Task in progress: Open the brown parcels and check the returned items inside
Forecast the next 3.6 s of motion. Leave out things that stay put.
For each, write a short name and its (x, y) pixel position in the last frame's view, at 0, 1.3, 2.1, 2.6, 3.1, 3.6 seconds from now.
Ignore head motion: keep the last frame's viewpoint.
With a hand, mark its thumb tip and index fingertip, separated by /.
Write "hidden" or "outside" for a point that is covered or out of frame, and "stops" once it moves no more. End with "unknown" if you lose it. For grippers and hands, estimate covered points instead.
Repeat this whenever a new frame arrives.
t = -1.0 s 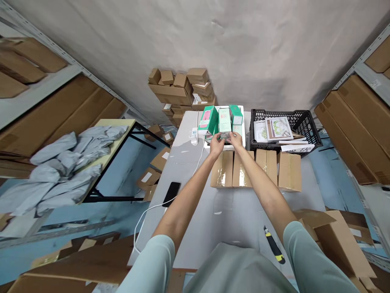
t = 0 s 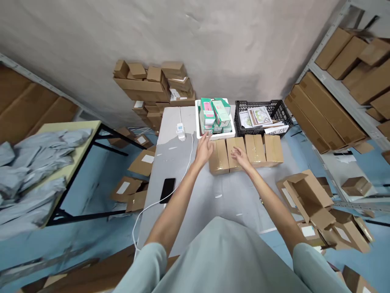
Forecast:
open empty cardboard box: (306, 196) (298, 189) outside hidden hidden hidden
left hand: (213, 145)/(214, 135) (292, 180)/(289, 177) outside (367, 243)/(370, 244) (297, 202)/(294, 202) (230, 200)/(225, 204)
right hand: (230, 150)/(231, 148) (319, 216)/(320, 217) unknown

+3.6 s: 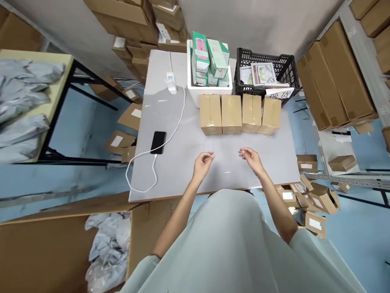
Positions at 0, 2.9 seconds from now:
taped brown parcel with white label: (271, 115) (238, 148)
left hand: (215, 154)/(211, 158) (233, 159)/(230, 155)
right hand: (240, 151)/(239, 151) (251, 148)/(253, 146)

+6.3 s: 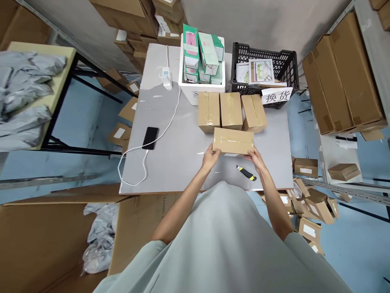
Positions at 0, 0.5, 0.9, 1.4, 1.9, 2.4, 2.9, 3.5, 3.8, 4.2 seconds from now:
taped brown parcel with white label: (233, 142) (232, 137) (208, 161) (207, 167) (204, 169) (201, 158) (202, 161) (205, 168) stops
left hand: (222, 151)/(220, 143) (220, 149)/(217, 142) (194, 173)/(193, 166) (192, 180)/(193, 168) (185, 175)/(185, 164) (186, 169)/(187, 162) (190, 175)/(187, 167) (187, 168)/(187, 165) (183, 173)/(187, 170) (188, 183)/(190, 173)
right hand: (247, 149)/(247, 143) (248, 143)/(247, 136) (223, 166)/(226, 157) (219, 174)/(224, 169) (217, 174)/(222, 169) (217, 159)/(219, 159) (217, 172)/(220, 166) (221, 162)/(225, 162) (224, 172)/(224, 169) (218, 181)/(221, 174)

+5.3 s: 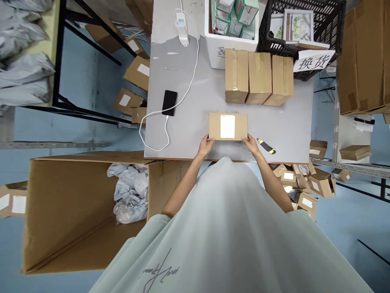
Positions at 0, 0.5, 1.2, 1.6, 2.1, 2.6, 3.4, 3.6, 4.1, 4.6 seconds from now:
taped brown parcel with white label: (228, 126) (228, 140) (227, 140) (228, 137) stops
black and yellow utility knife: (266, 146) (266, 146) (266, 146) (266, 146) (262, 142) (238, 131) (215, 137) (214, 135) (211, 134) (236, 134)
right hand: (241, 134)/(241, 133) (247, 136)/(245, 134) (245, 140)/(244, 139) (250, 139)/(248, 137) (263, 147)/(264, 143) (237, 133)/(236, 130) (218, 139)/(221, 138) (218, 136)/(220, 135) (218, 136)/(219, 136) (239, 137)/(237, 138)

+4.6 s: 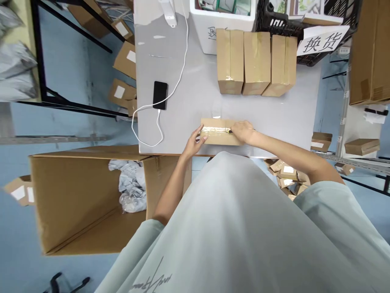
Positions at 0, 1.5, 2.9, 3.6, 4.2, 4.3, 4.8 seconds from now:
black and yellow utility knife: (230, 130) (256, 140) (254, 138) (252, 143) (255, 135) (256, 133) (259, 145)
left hand: (207, 137)/(203, 125) (229, 146)/(230, 136) (228, 133)/(228, 124) (229, 134)/(229, 125) (234, 128)/(231, 119) (235, 127)/(232, 117) (237, 135)/(235, 126)
right hand: (234, 133)/(232, 134) (246, 139)/(243, 138) (243, 137)/(239, 137) (242, 144)/(238, 140) (244, 135)/(240, 132) (246, 133)/(242, 130) (249, 146)/(245, 144)

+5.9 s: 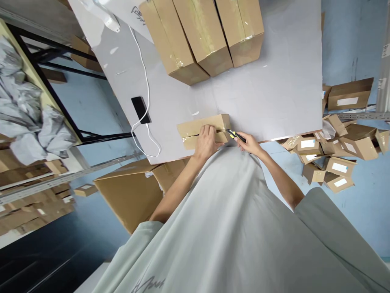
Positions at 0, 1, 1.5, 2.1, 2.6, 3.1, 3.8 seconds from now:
taped brown parcel with white label: (204, 132) (186, 122) (199, 115) (196, 112) (199, 118) stops
black and yellow utility knife: (238, 137) (235, 129) (239, 125) (238, 123) (232, 121) stops
left hand: (221, 143)/(217, 134) (164, 111)/(162, 112) (184, 124)/(181, 120) (214, 110)/(200, 86) (212, 115)/(211, 102) (216, 114)/(212, 104) (212, 116)/(210, 105)
right hand: (233, 139)/(232, 137) (225, 129)/(233, 128) (229, 122)/(237, 124) (230, 119)/(236, 121) (225, 118)/(226, 121) (222, 114)/(223, 118) (224, 119)/(227, 125)

